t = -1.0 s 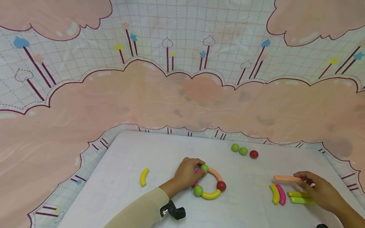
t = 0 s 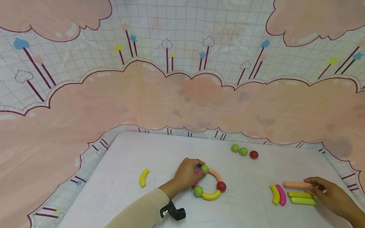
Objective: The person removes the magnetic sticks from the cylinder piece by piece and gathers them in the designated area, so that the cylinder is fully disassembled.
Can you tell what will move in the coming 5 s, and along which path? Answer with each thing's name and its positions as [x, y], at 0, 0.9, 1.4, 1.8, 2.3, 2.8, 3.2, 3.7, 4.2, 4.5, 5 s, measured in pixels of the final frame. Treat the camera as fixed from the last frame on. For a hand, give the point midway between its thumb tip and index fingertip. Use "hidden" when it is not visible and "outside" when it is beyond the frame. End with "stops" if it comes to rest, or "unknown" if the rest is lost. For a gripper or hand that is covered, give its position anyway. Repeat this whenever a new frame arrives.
left hand: [201, 169] [201, 169] [202, 169] [200, 167] [195, 172] [195, 186] [197, 193] [198, 193] [194, 191] [193, 190] [193, 189]
right hand: [300, 182] [303, 185] [288, 177] [253, 177] [225, 186] [213, 194] [210, 196] [211, 197] [211, 197] [212, 196] [212, 193]

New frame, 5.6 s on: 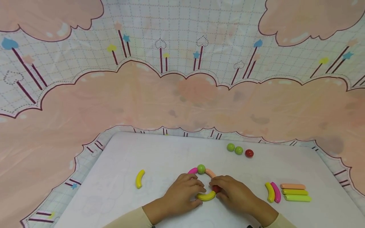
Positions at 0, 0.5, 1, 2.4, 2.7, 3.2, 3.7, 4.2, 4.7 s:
green magnetic ball: [189, 187] [188, 187] [189, 187] [193, 182] [192, 182] [188, 179] [183, 170] [175, 160] [174, 151]
green magnetic ball: [201, 169] [201, 169] [202, 169] [214, 179] [214, 179] [217, 181] [217, 183] [218, 183] hidden
pink curved magnetic stick: [192, 172] [192, 172] [191, 173] [204, 177] stops
peach curved magnetic stick: [211, 174] [210, 173] hidden [220, 201] [220, 201] [221, 200] [221, 197] [222, 196] hidden
red magnetic ball: [216, 188] [216, 187] [216, 189] [213, 209] stops
yellow curved magnetic stick: [206, 197] [205, 197] [207, 197] [197, 205] stops
left hand: [200, 196] [188, 186] [186, 188] [191, 183] [190, 181] [186, 178] [181, 171] [172, 160] [171, 151]
right hand: [209, 190] [207, 188] [200, 172] [203, 180] [203, 180] [204, 179] [211, 184] [214, 187] unknown

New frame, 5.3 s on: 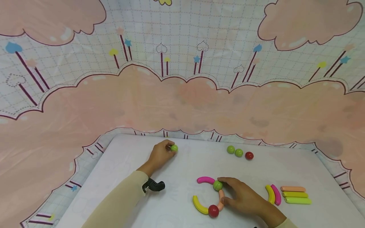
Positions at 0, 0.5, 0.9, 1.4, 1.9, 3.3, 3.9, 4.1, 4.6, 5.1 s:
green magnetic ball: hidden [217, 185] [218, 185] [217, 186] [217, 185] [210, 182] stops
pink curved magnetic stick: [205, 180] [205, 180] [205, 180] [205, 180] [205, 180] [198, 188] [198, 188] [197, 189] [193, 191] [183, 186]
red magnetic ball: [213, 211] [213, 211] [213, 211] [213, 211] [214, 212] [227, 204] stops
yellow curved magnetic stick: [198, 206] [198, 206] [198, 206] [198, 206] [200, 208] [216, 214] stops
left hand: [171, 148] [170, 147] [170, 146] [182, 152] [197, 177] [196, 192] [196, 196] [194, 197] [192, 196] [182, 188]

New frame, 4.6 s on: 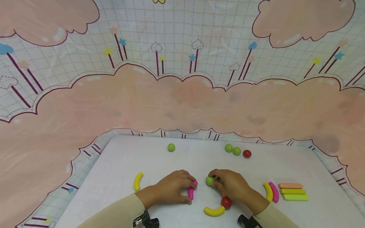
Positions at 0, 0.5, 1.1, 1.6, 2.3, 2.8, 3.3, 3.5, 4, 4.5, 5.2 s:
green magnetic ball: [210, 181] [210, 181] [209, 180] [210, 181] [210, 181] [210, 181] [210, 181] [210, 181] [210, 181] [210, 181] [204, 185]
pink curved magnetic stick: [192, 189] [181, 185] [166, 177] [154, 175] [139, 177] [131, 180] stops
left hand: [190, 195] [180, 186] [165, 179] [153, 177] [139, 179] [131, 181] [131, 183] [132, 183] [133, 180] [150, 175] [184, 191]
right hand: [206, 182] [206, 182] [206, 182] [206, 182] [207, 182] [206, 182] [207, 182] [206, 182] [208, 179] [211, 183] [213, 191]

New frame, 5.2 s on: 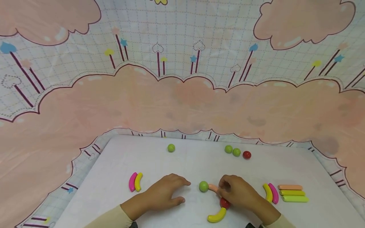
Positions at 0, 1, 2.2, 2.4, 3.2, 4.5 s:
green magnetic ball: [204, 186] [201, 188] [189, 182] [186, 174] [169, 153] [162, 146]
left hand: [184, 192] [199, 189] [186, 181] [183, 175] [166, 154] [159, 146]
right hand: [213, 192] [210, 197] [210, 198] [210, 198] [212, 202] [213, 205]

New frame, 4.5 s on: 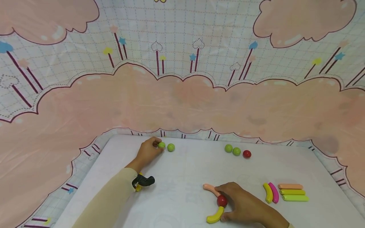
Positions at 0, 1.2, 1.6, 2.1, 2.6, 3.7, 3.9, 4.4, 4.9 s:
peach curved magnetic stick: [212, 189] [212, 188] [212, 188] [204, 197] [205, 199] [202, 202] [201, 202] [198, 203] [191, 195]
red magnetic ball: [222, 201] [222, 200] [222, 199] [217, 193] stops
yellow curved magnetic stick: [216, 217] [216, 217] [217, 216] [227, 212] stops
left hand: [159, 145] [157, 144] [168, 151] [189, 183] [201, 200] [199, 209] [198, 209] [198, 203] [190, 195]
right hand: [213, 204] [211, 198] [213, 196] [212, 192] [213, 195] stops

